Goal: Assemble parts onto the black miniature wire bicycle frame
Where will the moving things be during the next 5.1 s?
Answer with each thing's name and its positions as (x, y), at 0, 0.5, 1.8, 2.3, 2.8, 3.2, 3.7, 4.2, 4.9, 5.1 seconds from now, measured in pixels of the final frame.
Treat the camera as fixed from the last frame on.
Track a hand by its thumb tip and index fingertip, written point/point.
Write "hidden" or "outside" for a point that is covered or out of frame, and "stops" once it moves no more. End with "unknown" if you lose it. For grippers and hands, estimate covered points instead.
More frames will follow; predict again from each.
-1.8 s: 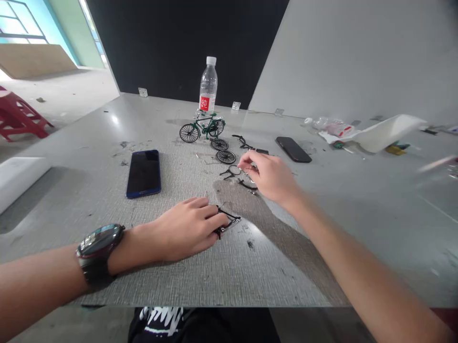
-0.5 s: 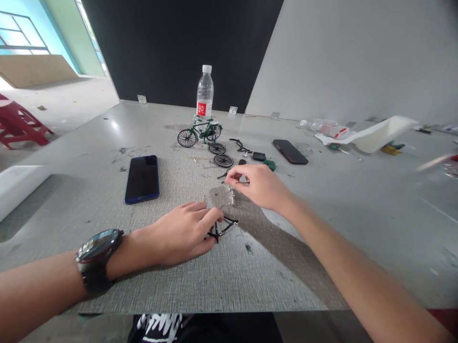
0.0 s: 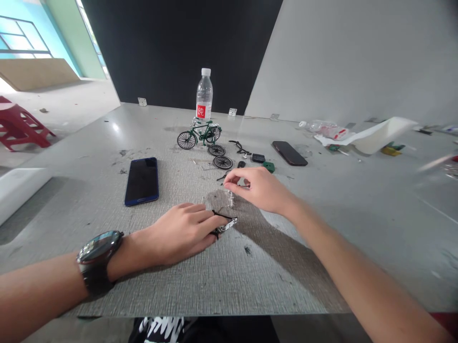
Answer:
black miniature bicycle frame: (223, 223) (224, 219) (212, 179) (213, 180) (214, 183) (220, 182) (225, 168) (222, 168) (225, 171) (226, 171)
left hand: (218, 233)/(226, 225) (211, 219)/(224, 218) (210, 187)/(210, 181) (209, 185)/(209, 182) (214, 188)/(214, 186) (218, 187)/(217, 186) (226, 165)/(222, 166) (219, 171)/(218, 168) (222, 178)/(222, 172) (223, 179)/(223, 173)
right hand: (227, 185)/(225, 187) (216, 208)/(207, 208) (235, 160)/(232, 165) (250, 174)/(251, 174) (240, 179)/(239, 180) (255, 160)/(252, 164) (242, 148)/(243, 144) (240, 150)/(239, 149) (246, 160)/(240, 160) (249, 156)/(243, 155)

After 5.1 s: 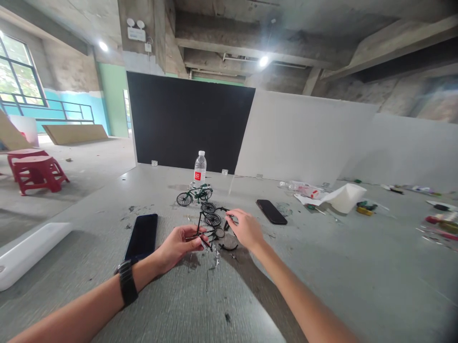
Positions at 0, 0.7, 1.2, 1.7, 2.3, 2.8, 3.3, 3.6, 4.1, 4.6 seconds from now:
black miniature bicycle frame: (208, 232) (207, 232) (206, 233) (205, 234) (204, 239) (203, 239) (203, 239) (203, 238) (204, 239) (205, 241)
left hand: (204, 239)/(206, 232) (205, 240)/(207, 232) (204, 235)/(206, 229) (204, 240)/(205, 231) (205, 243)/(206, 234) (204, 247)/(204, 234) (206, 250)/(204, 234) stops
right hand: (229, 217)/(225, 215) (225, 217)/(221, 213) (226, 213)/(221, 213) (215, 223)/(206, 220) (215, 238)/(206, 236) stops

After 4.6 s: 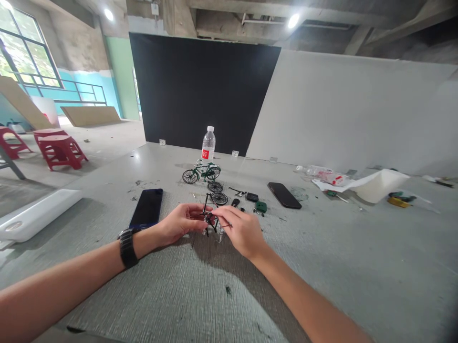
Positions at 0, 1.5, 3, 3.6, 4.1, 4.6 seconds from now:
black miniature bicycle frame: (210, 216) (210, 208) (205, 206) (208, 208) stops
left hand: (210, 227)/(213, 211) (209, 222)/(209, 209) (207, 214)/(203, 204) (209, 218)/(208, 205) (209, 219)/(210, 206) (209, 220)/(207, 210)
right hand: (221, 215)/(212, 213) (233, 201)/(227, 204) (210, 223)/(210, 225) (206, 227)/(208, 227) (205, 228)/(208, 231) (216, 210)/(220, 211)

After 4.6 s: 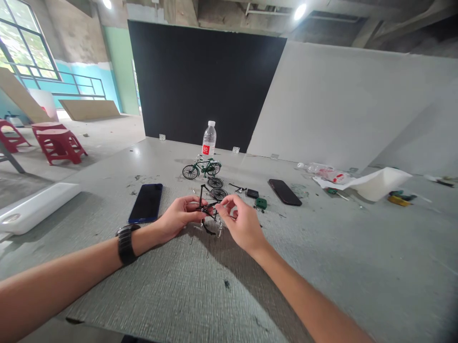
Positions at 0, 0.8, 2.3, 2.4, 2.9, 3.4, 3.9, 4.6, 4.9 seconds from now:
left hand: (209, 216)/(207, 206) (211, 220)/(213, 207) (208, 205)/(206, 211) stops
right hand: (216, 205)/(220, 207) (218, 204)/(217, 206) (214, 210)/(212, 210) (213, 211)/(213, 211) (246, 196)/(242, 198) (259, 201)/(253, 200) (258, 204)/(255, 204) (226, 215)/(223, 214) (226, 215)/(222, 214)

